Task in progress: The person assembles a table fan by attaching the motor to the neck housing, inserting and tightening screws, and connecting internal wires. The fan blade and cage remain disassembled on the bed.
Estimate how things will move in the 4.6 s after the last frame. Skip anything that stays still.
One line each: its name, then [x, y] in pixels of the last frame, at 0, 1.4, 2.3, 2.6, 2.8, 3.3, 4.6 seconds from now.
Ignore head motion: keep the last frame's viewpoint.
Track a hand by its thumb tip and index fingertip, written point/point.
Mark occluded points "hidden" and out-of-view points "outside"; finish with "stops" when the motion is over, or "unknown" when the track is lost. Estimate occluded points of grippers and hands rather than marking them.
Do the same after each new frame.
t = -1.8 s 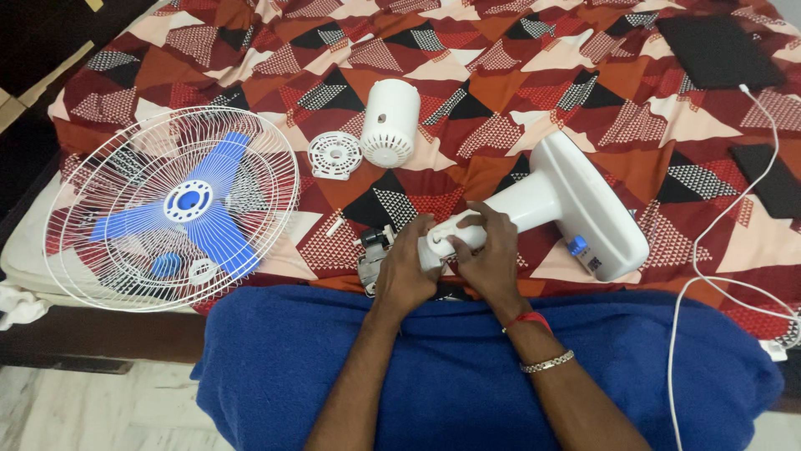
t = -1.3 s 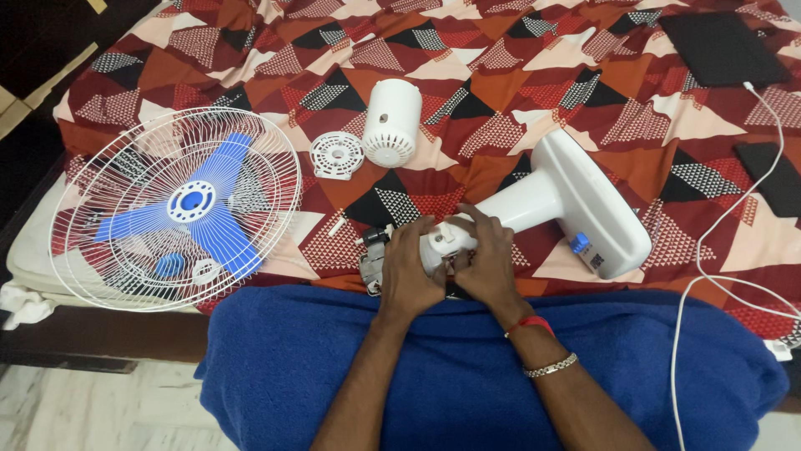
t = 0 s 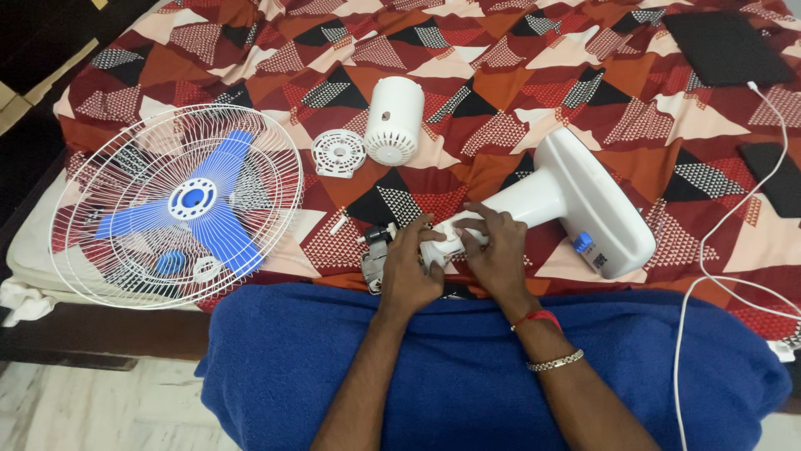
right hand: [461, 232]/[468, 205] [458, 238]/[469, 202] [460, 242]/[469, 211] [461, 252]/[460, 212] [456, 240]/[466, 207] [454, 247]/[464, 207] [445, 255]/[446, 220]

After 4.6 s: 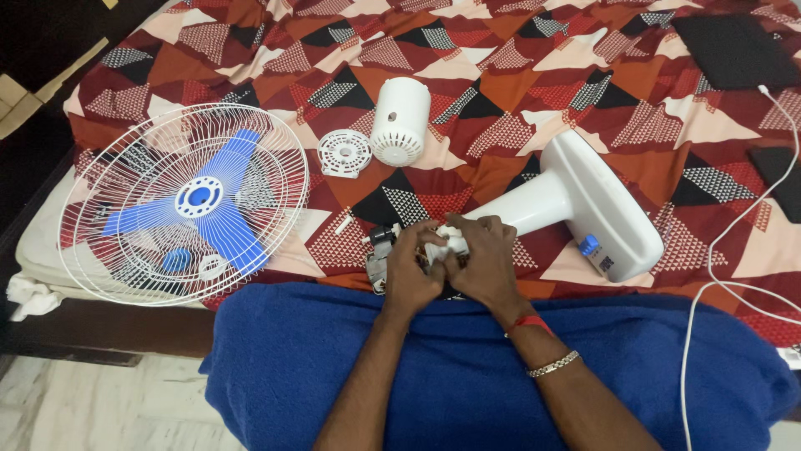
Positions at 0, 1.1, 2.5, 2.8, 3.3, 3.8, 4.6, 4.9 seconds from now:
white wing knob: [451, 233] [447, 236] [446, 233] [443, 233] [363, 198] [328, 209] stops
left hand: [438, 258]/[436, 220] [412, 249]/[404, 230] [459, 255]/[444, 229] [444, 249]/[434, 236] [359, 214]/[348, 211] [323, 213]/[319, 213] [341, 228]/[333, 221] [382, 219]/[371, 210]
right hand: [448, 255]/[449, 220] [461, 247]/[446, 223] [459, 235]/[459, 229] [451, 237]/[457, 231] [462, 234]/[482, 202] [463, 235]/[481, 202] [467, 233]/[485, 202] [475, 223]/[486, 208]

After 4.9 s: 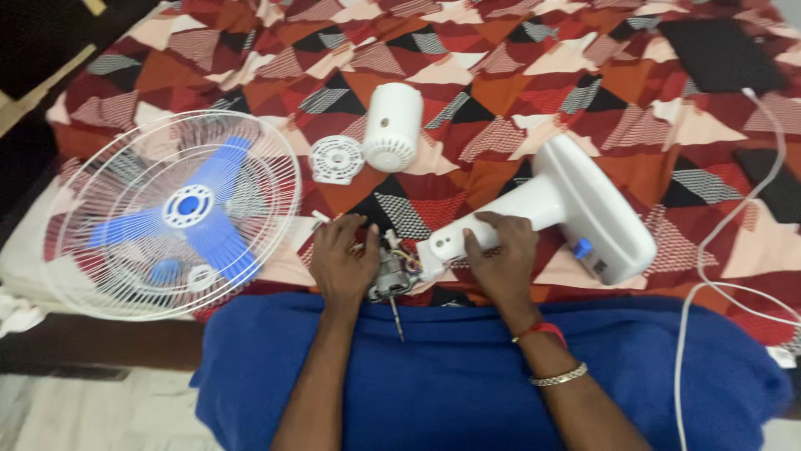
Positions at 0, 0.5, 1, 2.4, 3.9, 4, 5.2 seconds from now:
white fan stand with motor: [536, 204] [517, 211] [523, 207] [522, 210] [532, 206] [534, 207] [528, 204]
small white plastic pin: [334, 232] [334, 232] [334, 232] [334, 232] [347, 245] [337, 243] [319, 243]
small blue screwdriver: hidden hidden [629, 217] hidden [478, 234] [479, 237] [478, 226]
left hand: [373, 228]/[362, 219] [435, 277]/[419, 239] [435, 275]/[416, 238] [425, 265]/[412, 236] [355, 259]/[338, 246] [336, 248]/[329, 248] [366, 236]/[356, 250]
right hand: [467, 231]/[478, 216] [543, 199]/[551, 197] [640, 215]/[646, 211] [552, 204]/[539, 207] [504, 225]/[492, 226] [504, 227]/[492, 227] [507, 220]/[491, 217]

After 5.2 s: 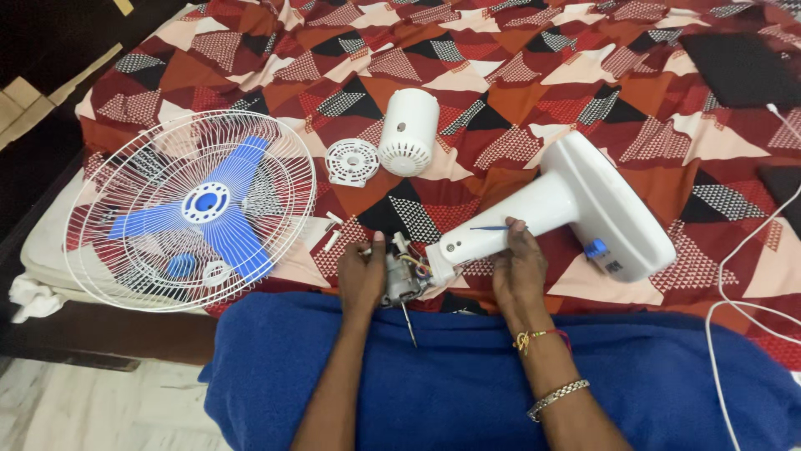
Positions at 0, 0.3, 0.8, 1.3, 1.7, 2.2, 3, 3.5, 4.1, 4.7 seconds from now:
white fan stand with motor: [546, 207] [542, 180] [531, 184] [522, 179] stops
small blue screwdriver: [493, 228] [501, 222] [514, 228] [475, 244] [466, 246] [464, 247] hidden hidden [460, 242] [461, 241]
left hand: [380, 234]/[369, 248] [354, 228]/[376, 253] [414, 254]/[397, 257] [414, 254]/[407, 226] [469, 276]/[445, 249] [465, 276]/[447, 250] [449, 266]/[443, 245] [451, 268]/[443, 250] [467, 273]/[448, 253] [468, 275]/[448, 253]
right hand: [523, 223]/[506, 219] [531, 215]/[518, 212] [535, 217]/[528, 217] [484, 233]/[478, 221] [469, 242]/[487, 219] [470, 238]/[468, 230] [445, 245]/[448, 221] [449, 248]/[446, 225] [460, 238]/[454, 227] [471, 225]/[456, 232]

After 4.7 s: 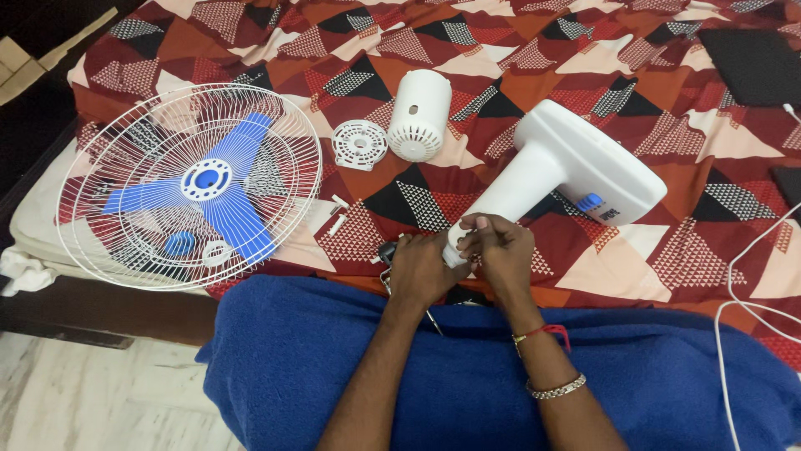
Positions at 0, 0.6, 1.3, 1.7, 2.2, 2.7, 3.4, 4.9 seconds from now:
left hand: [472, 268]/[452, 245] [470, 268]/[454, 246] [471, 268]/[452, 246] [463, 267]/[451, 239] [459, 260]/[451, 235] [464, 266]/[450, 241] [471, 268]/[451, 240] [462, 237]/[463, 216]
right hand: [479, 217]/[462, 224] [466, 215]/[464, 235] [480, 221]/[468, 228] [464, 233]/[465, 218] [455, 235]/[455, 213] [459, 243]/[448, 215] [482, 228]/[473, 216] [464, 236]/[475, 192]

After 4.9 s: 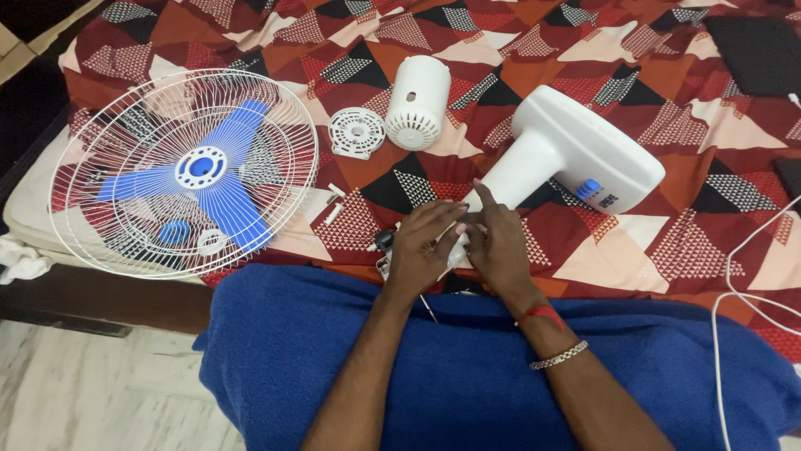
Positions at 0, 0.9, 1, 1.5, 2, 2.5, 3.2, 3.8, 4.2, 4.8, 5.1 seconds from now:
small blue screwdriver: [461, 225] [459, 211] [458, 211] [463, 216] [461, 216] [452, 213] [458, 211] [449, 211] [464, 214] stops
left hand: [463, 227]/[464, 205] [458, 218]/[461, 200] [455, 219]/[459, 205] [465, 217]/[467, 205] [462, 216]/[463, 207] [449, 212]/[442, 217] [456, 210]/[447, 216] [449, 210]/[434, 226] [467, 213]/[459, 199] [462, 212]/[455, 205] [464, 211]/[457, 197]
right hand: [465, 226]/[477, 181] [490, 231]/[501, 193] [489, 231]/[500, 193] [490, 232]/[499, 194] [489, 232]/[498, 194] [490, 232]/[499, 193] [490, 232]/[497, 195] [453, 235]/[459, 224] [468, 226]/[470, 218] stops

